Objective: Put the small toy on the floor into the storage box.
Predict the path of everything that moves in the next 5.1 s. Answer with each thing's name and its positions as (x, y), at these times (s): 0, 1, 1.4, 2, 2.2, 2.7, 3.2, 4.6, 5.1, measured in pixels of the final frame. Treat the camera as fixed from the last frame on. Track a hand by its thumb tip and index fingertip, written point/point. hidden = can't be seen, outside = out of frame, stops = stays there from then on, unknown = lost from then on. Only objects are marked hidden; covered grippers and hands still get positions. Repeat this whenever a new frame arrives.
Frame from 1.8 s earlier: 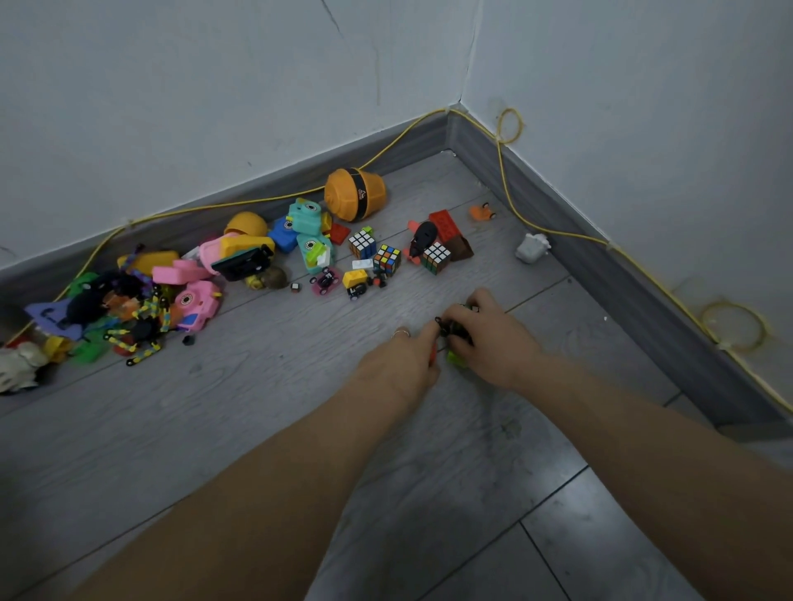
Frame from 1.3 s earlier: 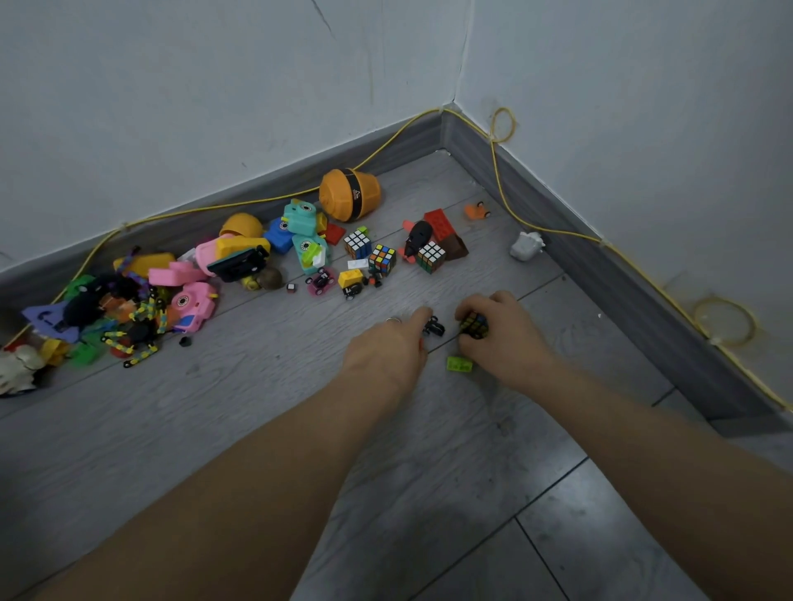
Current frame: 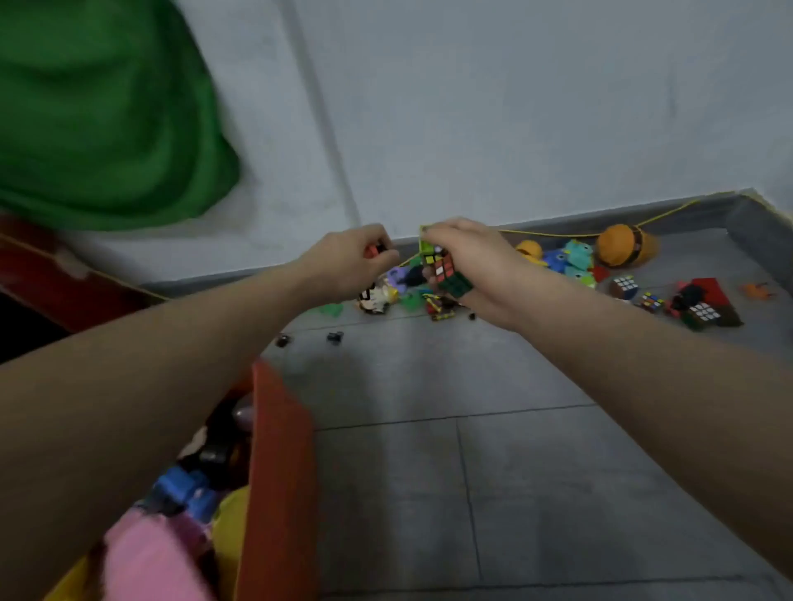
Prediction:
puzzle cube: (444, 269) (298, 348) (235, 382) stops
pink toy camera: (476, 293) (476, 293) (476, 293) (476, 293) (476, 293) (478, 294) (493, 309) (492, 344) (489, 350)
pink, yellow and black toy bunch: (512, 268) (512, 268) (512, 268) (512, 268) (512, 268) (505, 273) (524, 300) (536, 324) (542, 326)
yellow and black jointed toy: (440, 306) (440, 306) (440, 306) (440, 306) hidden hidden hidden (427, 319) (432, 316)
left hand: (398, 253)/(389, 260) (315, 268)/(324, 271) (435, 351)/(431, 317) (474, 334)/(448, 280) (478, 330)/(450, 270) (480, 307)/(465, 248) (489, 323)/(469, 276) (497, 363)/(506, 299) (491, 369)/(493, 311)
right hand: (420, 235)/(422, 239) (345, 307)/(354, 329) (492, 374)/(495, 339) (511, 320)/(527, 261) (511, 306)/(524, 241) (507, 298)/(497, 248) (525, 318)/(515, 283) (533, 335)/(523, 305) (534, 337)/(530, 308)

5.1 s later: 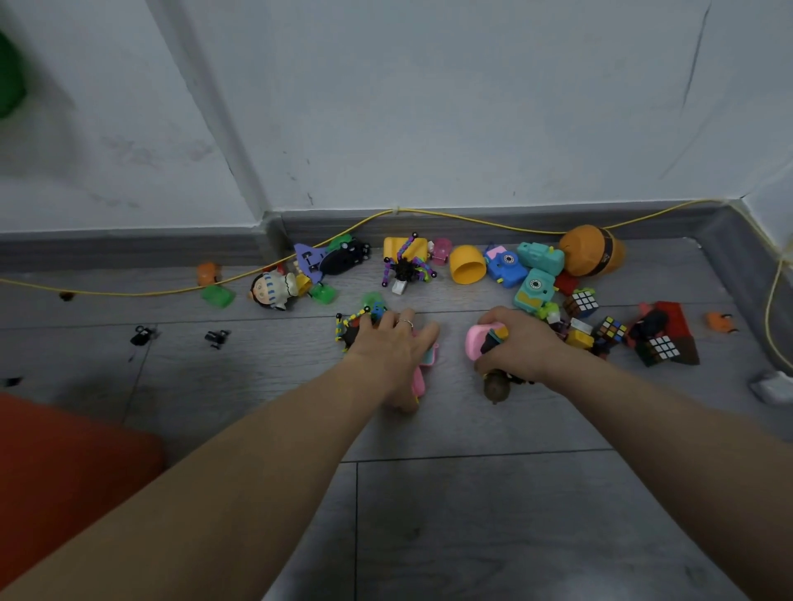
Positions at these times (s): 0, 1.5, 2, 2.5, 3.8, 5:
pink toy camera: (419, 375) (355, 358) outside outside hidden hidden
pink, yellow and black toy bunch: (488, 342) (421, 289) (81, 204) outside outside outside
yellow and black jointed toy: (351, 326) hidden hidden outside hidden hidden
small orange and lime toy: hidden hidden (200, 455) hidden (332, 369) (346, 363)
left hand: (416, 402)/(430, 325) (358, 400)/(359, 315) outside outside (335, 386)/(325, 353) (358, 365)/(345, 346)
right hand: (474, 366)/(476, 324) (387, 310)/(402, 266) outside outside (371, 374)/(367, 327) (407, 333)/(401, 334)

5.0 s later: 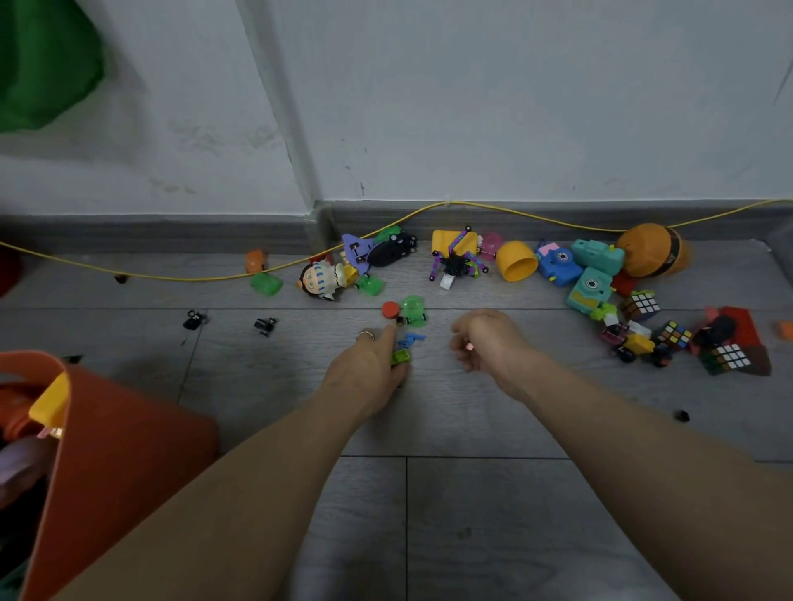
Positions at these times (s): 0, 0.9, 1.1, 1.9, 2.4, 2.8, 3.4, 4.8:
small orange and lime toy: (399, 357) (341, 328) (321, 337) hidden hidden hidden hidden hidden
small green toy: (413, 311) hidden hidden hidden hidden hidden (392, 318) hidden
small blue piece: (411, 340) (414, 347) (413, 354) (414, 314) (402, 295) hidden hidden hidden
small red disc: (390, 310) (390, 310) (390, 310) (390, 310) (390, 310) (386, 305) (380, 296) hidden
left hand: (406, 359)/(392, 340) (344, 323)/(345, 338) (327, 322)/(344, 329) (347, 333)/(341, 331) (349, 317)/(340, 315) (257, 316)/(244, 312) (295, 300)/(289, 312) (574, 390)/(563, 342)
right hand: (459, 329)/(452, 330) (403, 342)/(418, 324) (410, 348)/(413, 332) (399, 309)/(413, 323) (399, 292)/(407, 293) (390, 305)/(389, 295) (377, 285)/(374, 296) (613, 402)/(639, 350)

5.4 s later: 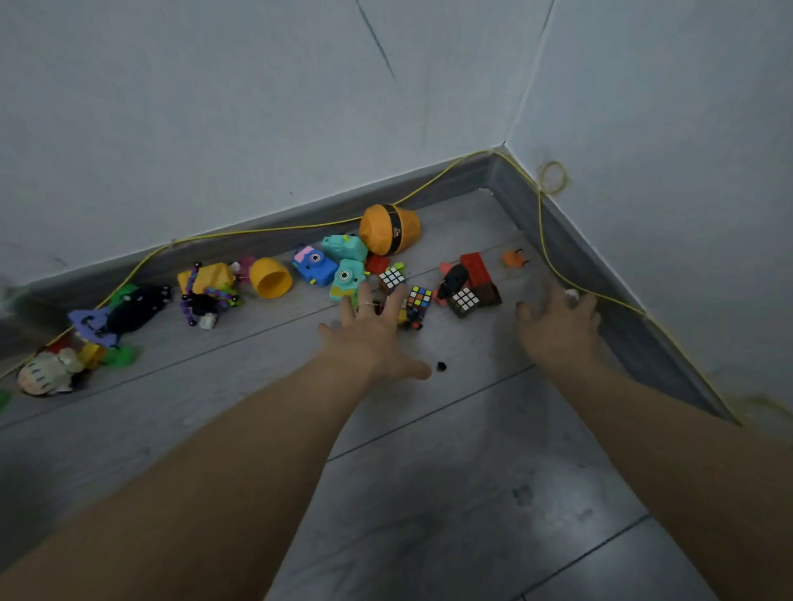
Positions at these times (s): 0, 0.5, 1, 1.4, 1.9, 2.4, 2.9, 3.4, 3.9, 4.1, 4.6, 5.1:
white toy figure: (570, 297) hidden hidden hidden hidden hidden hidden hidden hidden hidden outside outside
puzzle cube with small yellow toy: (418, 300) (420, 300) (403, 336) (381, 348) (380, 342) (379, 355) (395, 356) (395, 364) (329, 356) (195, 329) hidden outside
puzzle cube with black and red toy: (463, 300) (458, 301) (453, 307) (447, 321) (425, 307) (418, 322) (457, 313) (453, 317) (381, 315) (260, 309) outside outside
left hand: (433, 371)/(403, 280) (458, 371)/(439, 282) (415, 350)/(406, 308) (393, 360)/(391, 311) (394, 369)/(390, 295) (358, 395)/(401, 313) (406, 404)/(403, 308) (391, 388)/(398, 322) (329, 387)/(323, 321) (195, 373)/(173, 292) unknown
right hand: (524, 304)/(552, 284) (463, 288)/(479, 262) (436, 314)/(446, 285) (428, 329)/(443, 304) (421, 324)/(413, 276) (414, 345)/(397, 308) (442, 332)/(449, 306) (432, 339)/(441, 312) (350, 322)/(365, 290) (205, 310)/(237, 275) unknown

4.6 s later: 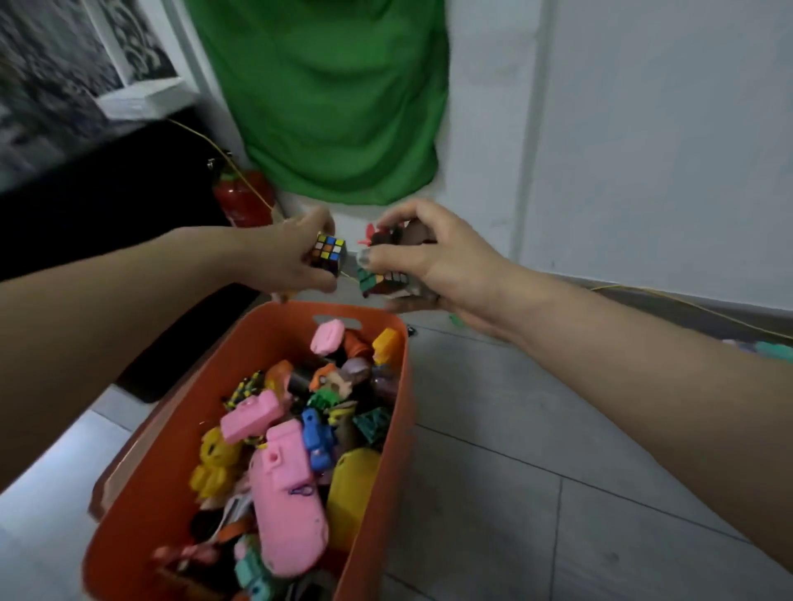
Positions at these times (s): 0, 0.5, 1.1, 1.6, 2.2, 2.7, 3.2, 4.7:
white toy figure: (403, 291) (364, 395) stops
puzzle cube with small yellow toy: (328, 250) (294, 416) hidden hidden hidden hidden hidden hidden
puzzle cube with black and red toy: (383, 275) (289, 388) stops
teal toy camera: (762, 387) (762, 387) (762, 387) (762, 387) (778, 398) (738, 413) (712, 418) hidden
teal toy camera: (772, 356) (772, 356) (772, 356) (772, 356) (772, 356) (768, 387) (771, 402) (733, 413)
long red brick: outside outside outside outside outside outside outside (774, 437)
square red block: outside outside outside outside outside outside outside (758, 402)
left hand: (336, 285)/(328, 240) (370, 294)/(373, 288) (643, 400)/(641, 369) outside/(788, 372) outside/(792, 380) (783, 412)/(791, 359) (755, 420)/outside (743, 431)/(757, 371)
right hand: (360, 261)/(378, 235) (427, 284)/(419, 277) (706, 416)/(719, 398) outside outside outside outside (766, 390)/(764, 359)

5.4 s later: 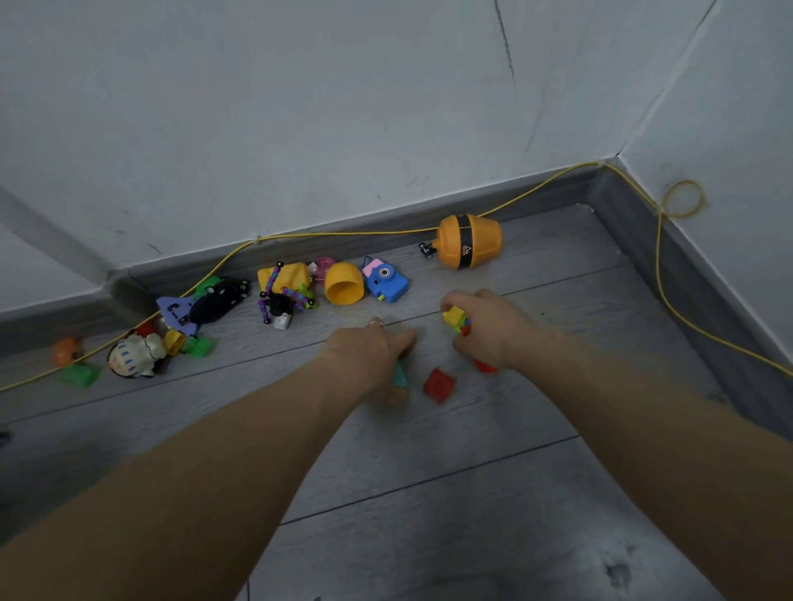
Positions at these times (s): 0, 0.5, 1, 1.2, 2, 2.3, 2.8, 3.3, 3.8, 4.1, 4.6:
teal toy camera: (398, 373) (454, 402) (385, 405) (353, 406) (190, 413) outside outside outside hidden hidden hidden
long red brick: (484, 364) (508, 381) (508, 387) (502, 396) (382, 399) (46, 442) outside outside hidden hidden hidden
square red block: (439, 385) (460, 388) (451, 403) (413, 403) (210, 394) outside hidden hidden hidden hidden hidden
orange toy barrel with black stripe: (468, 240) (468, 240) (468, 240) (468, 240) (468, 240) (468, 240) (468, 240) (468, 240) (468, 240) (464, 239) (428, 287)
blue toy camera: (385, 280) (385, 280) (385, 280) (385, 280) (385, 280) (385, 280) (385, 280) (385, 280) (385, 280) (385, 280) (385, 299)
left hand: (408, 392)/(405, 342) (463, 413)/(466, 352) (437, 417)/(451, 373) (407, 422)/(413, 382) (208, 435)/(200, 388) outside outside outside (288, 389)/(284, 315) (381, 339)/(358, 259) (405, 316)/(386, 263)
right hand: (454, 339)/(443, 308) (472, 356)/(467, 332) (484, 363)/(478, 339) (477, 375)/(464, 353) (321, 401)/(327, 369) outside unknown

